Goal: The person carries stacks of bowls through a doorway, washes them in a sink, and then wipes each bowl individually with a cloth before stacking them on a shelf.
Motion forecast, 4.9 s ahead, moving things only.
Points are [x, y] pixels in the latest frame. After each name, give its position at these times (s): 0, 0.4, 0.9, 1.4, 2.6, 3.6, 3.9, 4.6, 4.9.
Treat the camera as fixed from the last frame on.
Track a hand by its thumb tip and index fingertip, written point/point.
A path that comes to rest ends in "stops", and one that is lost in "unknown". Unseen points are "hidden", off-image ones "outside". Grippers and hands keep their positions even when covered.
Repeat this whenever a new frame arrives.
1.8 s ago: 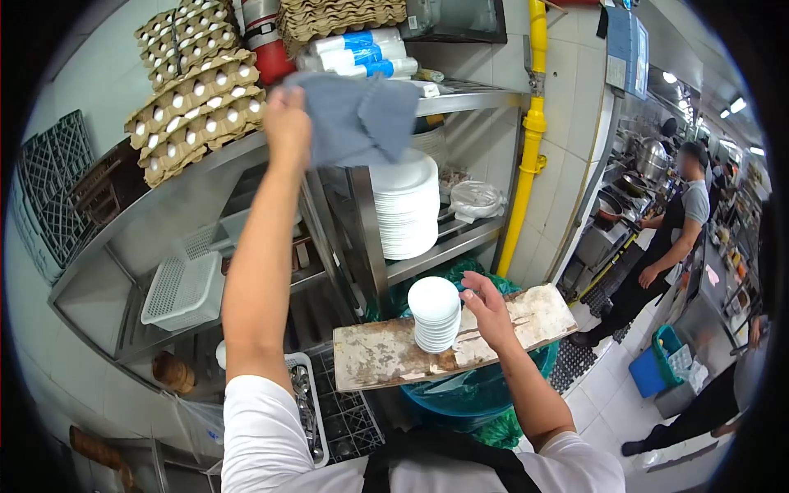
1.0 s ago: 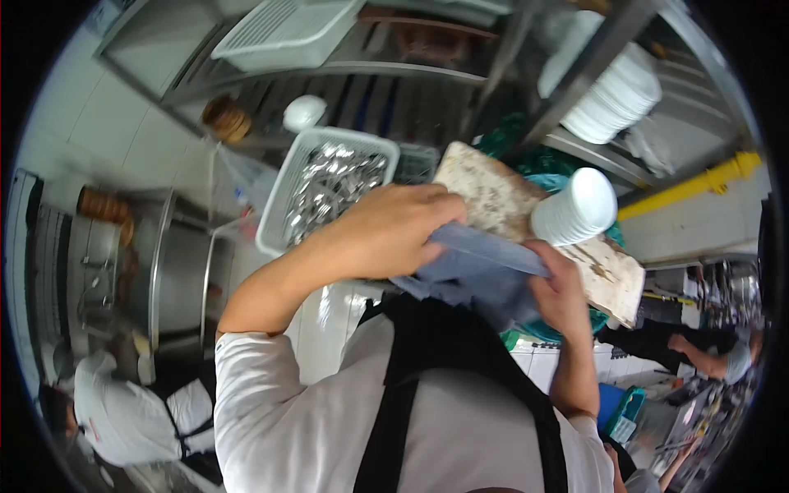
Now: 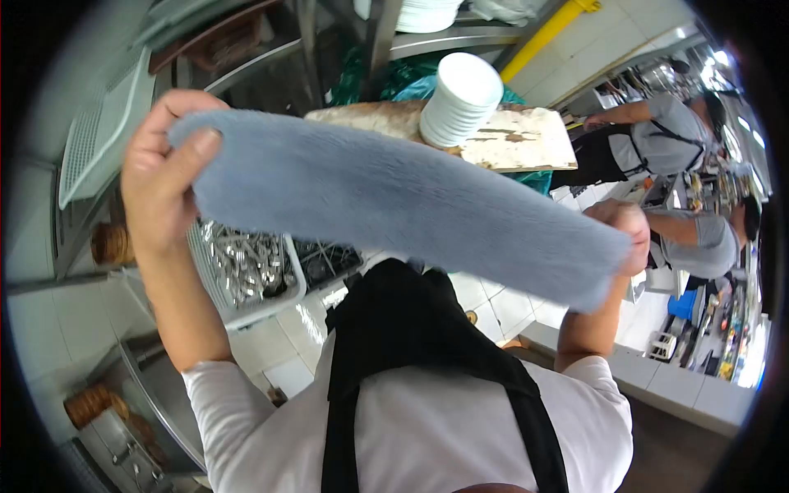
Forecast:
grey-blue cloth: [401, 203] [484, 282] [564, 249] [603, 220] [588, 216] [600, 189] [584, 160] [625, 175] [606, 194]
small white bowl: [470, 80] [470, 80] [486, 83] [545, 164] [521, 180] [571, 145] [549, 120] [545, 127] [544, 130]
small white bowl: hidden hidden hidden [472, 85] [472, 85] [472, 85] [472, 85] [481, 88] [473, 69]
left hand: [224, 123]/[228, 99] [463, 107]/[475, 85] [498, 82]/[490, 81] [553, 139]/[552, 130] [518, 139]/[523, 142] [533, 152]/[535, 129] [489, 114]/[493, 97] [496, 96]/[484, 93] [488, 58]/[489, 58]
right hand: [591, 256]/[574, 235] [484, 240]/[488, 246] [546, 243]/[532, 225] [590, 191]/[596, 179] [556, 199]/[578, 158] [587, 177]/[591, 163] [572, 146]/[574, 131] [613, 147]/[620, 136] [587, 196]/[589, 173]

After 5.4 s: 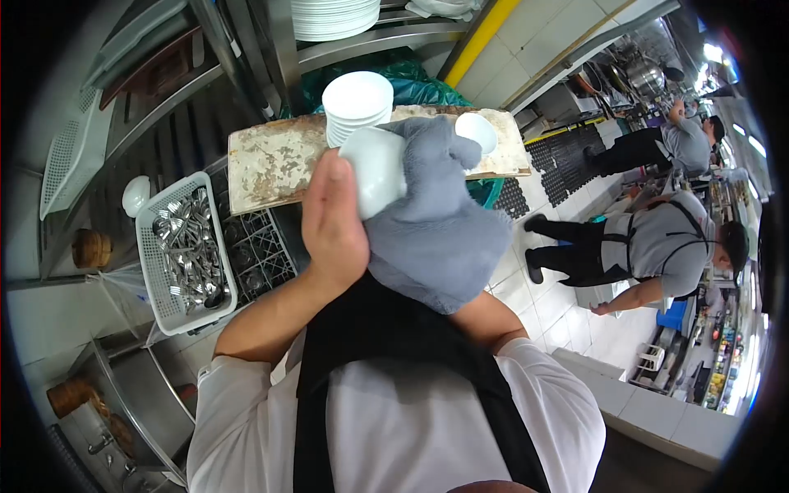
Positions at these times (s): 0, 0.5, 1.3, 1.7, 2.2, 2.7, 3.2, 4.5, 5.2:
grey-blue cloth: [438, 222] [371, 208] [407, 238] [469, 240] [529, 213] [509, 161] [577, 181] [482, 245] [462, 239]
small white bowl: [374, 170] [346, 201] [370, 208] [421, 211] [488, 161] [483, 144] [479, 131] stops
small white bowl: [357, 95] [357, 95] [357, 95] [357, 95] [357, 95] [357, 95] [361, 96] [419, 205] [422, 193]
left hand: [332, 155]/[360, 144] [287, 171]/[329, 171] [328, 178]/[354, 177] [431, 214]/[428, 180] [444, 180]/[433, 169] [370, 130]/[371, 107] [363, 116]/[356, 113] [394, 190]/[414, 178] [404, 199]/[420, 189]
right hand: [392, 188]/[394, 152] [333, 189]/[321, 131] [348, 247]/[371, 169] [427, 246]/[446, 196] [502, 197]/[520, 177] [486, 118]/[494, 120] [577, 147]/[589, 126] [465, 215]/[481, 190] [447, 189]/[464, 167]

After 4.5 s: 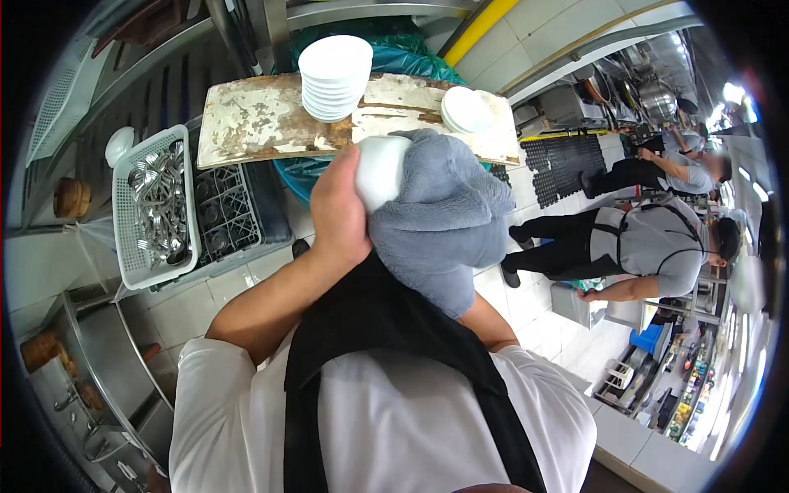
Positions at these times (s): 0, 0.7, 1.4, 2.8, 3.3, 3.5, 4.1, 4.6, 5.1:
grey-blue cloth: [438, 216] [420, 210] [443, 214] [429, 137] [496, 137] [532, 196] [492, 226] [448, 227] [455, 223]
small white bowl: [382, 170] [387, 158] [392, 184] hidden [406, 105] stops
small white bowl: [335, 58] [335, 58] [335, 58] [335, 58] [335, 58] [345, 55] [330, 154] [342, 183] [344, 180]
left hand: [352, 148]/[379, 139] [355, 154]/[380, 148] [408, 198]/[407, 150] [350, 149]/[338, 122] [331, 81]/[332, 65] [335, 78]/[329, 75] [288, 133]/[316, 121] [304, 158]/[335, 148] [311, 154]/[335, 146]
right hand: [421, 177]/[444, 150] [411, 152]/[431, 127] [384, 208]/[401, 155] [414, 110]/[422, 78] [465, 88]/[491, 63] [566, 151]/[553, 128] [475, 200]/[469, 165] [439, 188]/[449, 166] [471, 171]/[471, 149]

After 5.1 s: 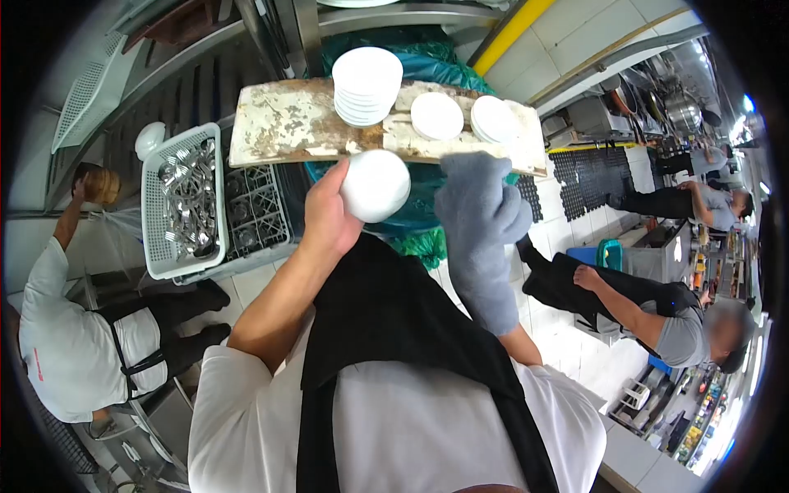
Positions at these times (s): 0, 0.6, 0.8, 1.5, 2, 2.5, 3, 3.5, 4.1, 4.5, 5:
grey-blue cloth: [481, 232] [451, 190] [437, 211] [457, 172] [447, 206] [432, 212] [492, 174] [451, 142] [548, 196] [514, 230] [500, 221]
small white bowl: [375, 185] [406, 187] [395, 180] [388, 148] [388, 183] [389, 168] [456, 116] [449, 114] [441, 112] stops
left hand: [343, 158]/[367, 151] [399, 174]/[407, 184] [363, 142]/[398, 154] [424, 182]/[413, 174] [353, 152]/[364, 137] [374, 134]/[394, 134] [393, 164]/[408, 186] [355, 189]/[358, 183] [355, 98]/[354, 91] [360, 90]/[359, 88] [367, 95]/[365, 87]
right hand: [498, 180]/[499, 159] [411, 178]/[404, 136] [397, 178]/[404, 135] [411, 153]/[415, 109] [392, 223]/[400, 143] [422, 168]/[430, 131] [469, 130]/[476, 96] [429, 97]/[438, 96] [528, 153]/[569, 117] [551, 175]/[518, 155] [530, 163]/[494, 148]

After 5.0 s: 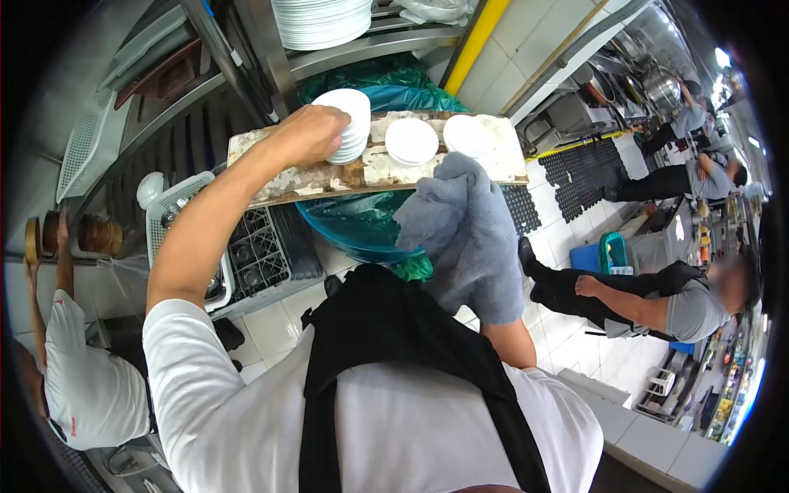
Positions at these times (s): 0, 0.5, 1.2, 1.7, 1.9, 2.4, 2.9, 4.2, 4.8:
grey-blue cloth: [469, 234] [488, 233] [471, 250] [428, 232] [423, 204] [422, 205] [422, 202] [422, 241] [439, 158]
small white bowl: [343, 111] [342, 101] [347, 206] [381, 194] [372, 188] [371, 175] [366, 182] [383, 197] [396, 134]
left hand: [338, 134]/[336, 127] [326, 117]/[327, 117] [310, 197]/[332, 185] [351, 182]/[373, 175] [389, 204]/[386, 208] [372, 194]/[388, 199] [384, 198]/[386, 197] [363, 170]/[389, 172] [361, 189]/[371, 191]
right hand: [488, 173]/[453, 166] [531, 188]/[510, 158] [446, 226]/[444, 190] [400, 207]/[394, 170] [377, 197]/[362, 149] [378, 190]/[373, 140] [389, 181]/[387, 143] [406, 193]/[416, 168] [420, 126]/[417, 124]

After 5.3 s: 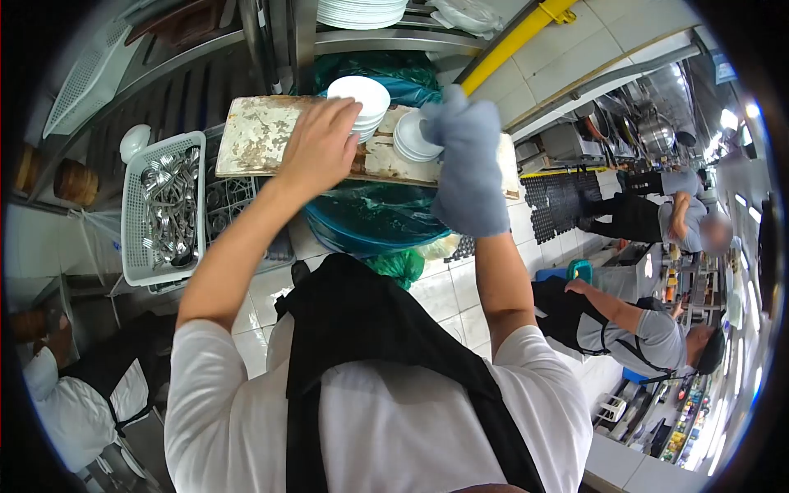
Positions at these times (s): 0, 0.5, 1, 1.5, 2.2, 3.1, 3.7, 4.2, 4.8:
grey-blue cloth: [469, 163] [508, 235] [493, 246] [429, 225] [437, 201] [444, 236] [425, 237] [431, 234] [447, 159]
small white bowl: [360, 96] [367, 99] [354, 187] [379, 190] hidden [397, 196] [383, 190] [385, 187] [403, 136]
left hand: [358, 130]/[354, 103] [355, 110]/[351, 106] [337, 165]/[351, 161] [353, 165]/[382, 163] [391, 175]/[397, 191] [367, 152]/[388, 158] [368, 156]/[395, 165] [369, 150]/[401, 156] [359, 176]/[349, 156]
right hand: [453, 103]/[447, 101] [488, 219]/[517, 179] [455, 228]/[468, 202] [423, 184]/[433, 164] [395, 188]/[409, 138] [389, 228]/[412, 161] [414, 185]/[430, 164] [425, 184]/[443, 159] [431, 131]/[428, 121]

